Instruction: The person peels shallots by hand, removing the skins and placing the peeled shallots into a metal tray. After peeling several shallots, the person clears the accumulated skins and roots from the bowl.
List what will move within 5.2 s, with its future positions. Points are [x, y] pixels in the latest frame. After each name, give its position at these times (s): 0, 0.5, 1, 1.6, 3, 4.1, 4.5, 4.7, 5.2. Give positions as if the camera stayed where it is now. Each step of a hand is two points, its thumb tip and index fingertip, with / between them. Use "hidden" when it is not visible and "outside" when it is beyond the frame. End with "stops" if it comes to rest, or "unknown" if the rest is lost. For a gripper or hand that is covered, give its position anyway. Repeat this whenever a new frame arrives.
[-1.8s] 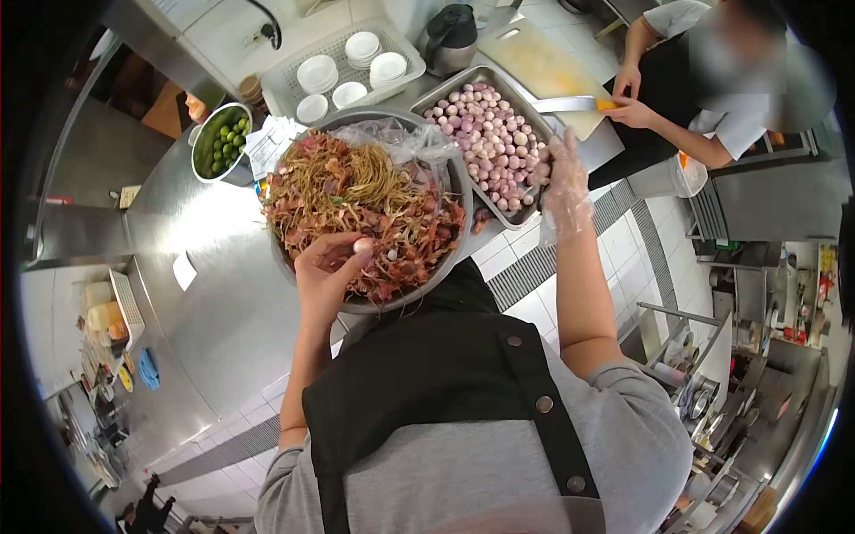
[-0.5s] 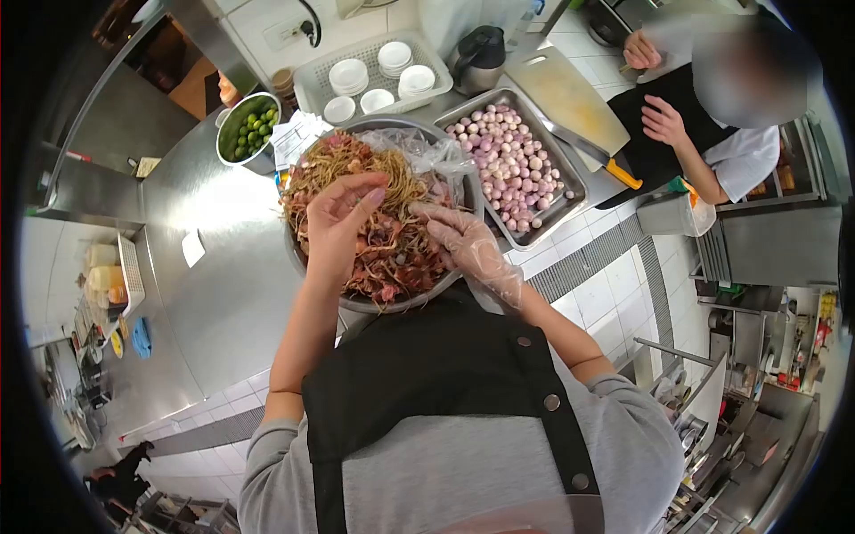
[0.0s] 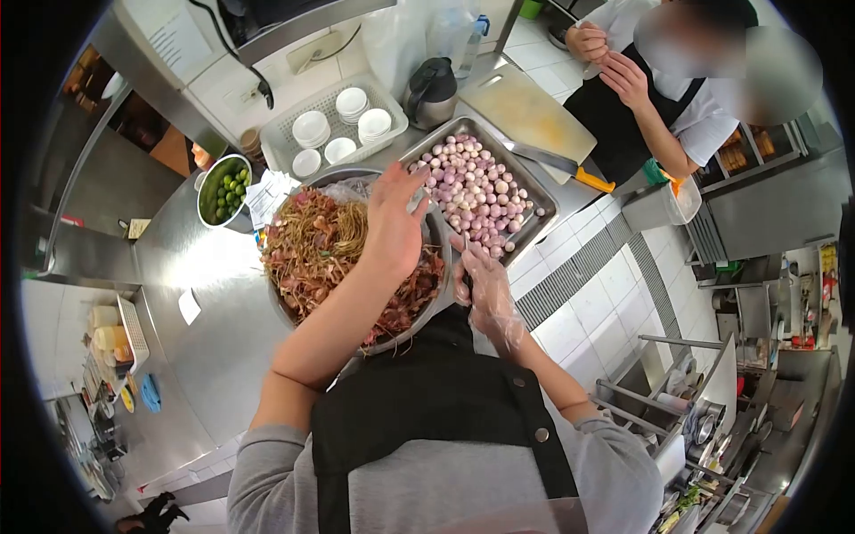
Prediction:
small paring knife: [466, 259] [484, 267] [454, 264] [506, 228] [464, 250] [440, 256] [414, 211] [397, 236] [359, 264]
left hand: [409, 164]/[405, 156] [453, 96]/[446, 120] [407, 98]/[422, 112] [447, 222]/[466, 206] [440, 251]/[449, 239] [318, 301]/[324, 293] [322, 291]/[318, 283] [338, 303]/[331, 284] [327, 298]/[318, 281]
right hand: [465, 250]/[452, 239] [482, 266]/[471, 254] [455, 255]/[441, 245] [544, 172]/[538, 204] [478, 249]/[467, 229] [444, 265]/[438, 244] [409, 229]/[410, 208] [394, 244]/[395, 222] [363, 275]/[358, 257]

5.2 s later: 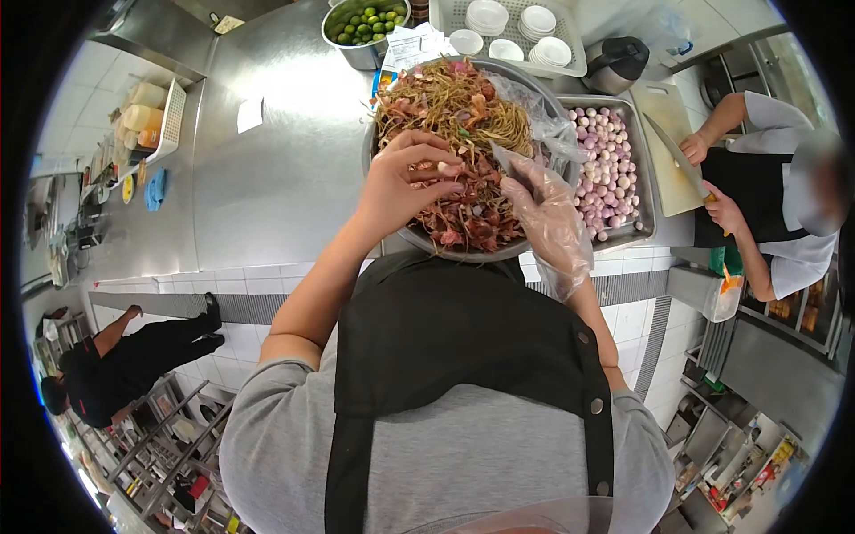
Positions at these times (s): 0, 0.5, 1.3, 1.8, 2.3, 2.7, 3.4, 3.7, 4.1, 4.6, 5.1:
small paring knife: [509, 166] [495, 189] [494, 195] [503, 179] [497, 189] [494, 193] [521, 180] [506, 194] [493, 204] [498, 191] [500, 189]
small pale shallot: [448, 167] [472, 179] [481, 183] [484, 182] [477, 185] [480, 192] [474, 188] [483, 189] [480, 194] [485, 178] [486, 179]
left hand: [454, 177]/[457, 155] [471, 186]/[472, 164] [477, 187]/[478, 170] [482, 183]/[483, 168] [473, 191]/[476, 172] [478, 197]/[477, 182] [474, 193]/[477, 170] [480, 197]/[482, 172] [479, 203]/[480, 180] [483, 184]/[487, 160] [488, 187]/[487, 163]
right hand: [509, 179]/[509, 158] [500, 200]/[493, 166] [494, 201]/[490, 165] [506, 187]/[495, 165] [495, 206]/[497, 167] [493, 200]/[483, 175] [519, 190]/[511, 159] [514, 213]/[505, 170] [500, 218]/[489, 183] [502, 206]/[495, 173] [500, 203]/[495, 165]

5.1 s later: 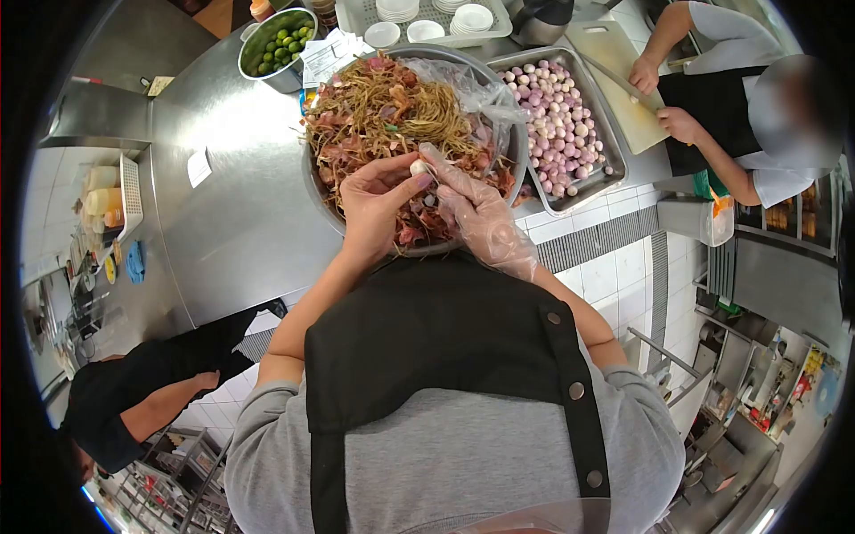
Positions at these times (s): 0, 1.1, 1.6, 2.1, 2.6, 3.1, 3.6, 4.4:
small paring knife: [436, 176] [464, 161] [445, 184] [437, 181] [436, 181] [444, 175] [452, 163] hidden
left hand: [424, 177]/[418, 153] [415, 175]/[411, 152] [427, 180]/[417, 162] [421, 178]/[416, 155] [418, 173]/[413, 151] [420, 178]/[417, 152] [410, 166]/[415, 143] [469, 189]/[471, 156]
right hand: [438, 190]/[425, 153] [462, 176]/[459, 137] [448, 196]/[433, 160] [448, 195]/[429, 161] [444, 194]/[426, 161] [451, 192]/[433, 153] [458, 177]/[441, 149] [483, 172]/[486, 164]

